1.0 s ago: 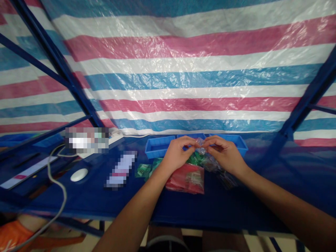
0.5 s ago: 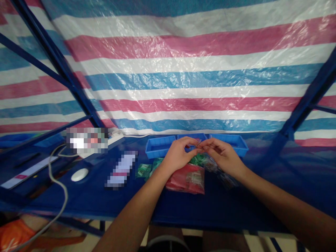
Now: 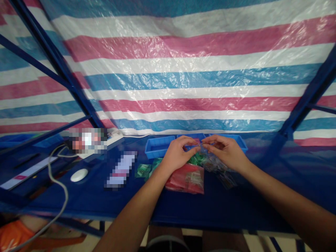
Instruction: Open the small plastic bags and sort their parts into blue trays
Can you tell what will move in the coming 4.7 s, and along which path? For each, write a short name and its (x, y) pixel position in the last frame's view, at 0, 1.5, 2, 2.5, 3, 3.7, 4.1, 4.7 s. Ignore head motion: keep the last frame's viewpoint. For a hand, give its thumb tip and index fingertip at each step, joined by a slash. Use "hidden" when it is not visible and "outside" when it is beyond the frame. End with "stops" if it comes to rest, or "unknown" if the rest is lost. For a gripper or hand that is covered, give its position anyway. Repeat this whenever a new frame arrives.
left hand: (200, 148)/(200, 147) (200, 151)/(202, 149) (199, 150)/(201, 145) (200, 151)/(201, 146) (199, 148)/(201, 148) (198, 144)/(202, 145) (200, 148)/(199, 139) (200, 150)/(201, 142)
right hand: (205, 146)/(203, 143) (203, 151)/(202, 147) (202, 150)/(203, 145) (203, 149)/(203, 144) (203, 149)/(203, 146) (203, 152)/(198, 149) (201, 150)/(201, 141) (201, 151)/(203, 147)

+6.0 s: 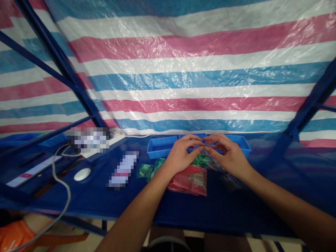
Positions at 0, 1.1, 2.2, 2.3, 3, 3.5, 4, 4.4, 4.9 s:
small clear plastic bag: (205, 148) (223, 145) hidden hidden hidden hidden hidden hidden hidden
right hand: (207, 149)/(204, 142) (210, 168)/(202, 164) (208, 150)/(206, 143) stops

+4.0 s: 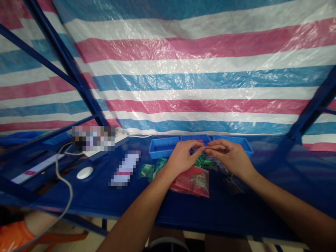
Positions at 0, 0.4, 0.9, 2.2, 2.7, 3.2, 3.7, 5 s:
small clear plastic bag: (205, 150) (207, 149) (207, 150) (209, 150) (208, 148) (216, 146) (226, 145) hidden
red plastic bag of parts: (198, 181) (198, 181) (198, 181) (198, 181) (198, 181) (198, 181) (200, 167) (206, 151)
left hand: (205, 149)/(206, 150) (204, 148)/(206, 144) (206, 152)/(206, 144) (211, 157)/(209, 140) (206, 150)/(208, 149) (201, 148)/(203, 141) (202, 146)/(204, 143) (204, 147)/(203, 137)
right hand: (208, 151)/(209, 147) (210, 150)/(210, 146) (208, 152)/(208, 146) (211, 146)/(209, 149) (212, 147)/(207, 144) (214, 150)/(211, 143) (202, 171)/(198, 163) (211, 148)/(209, 146)

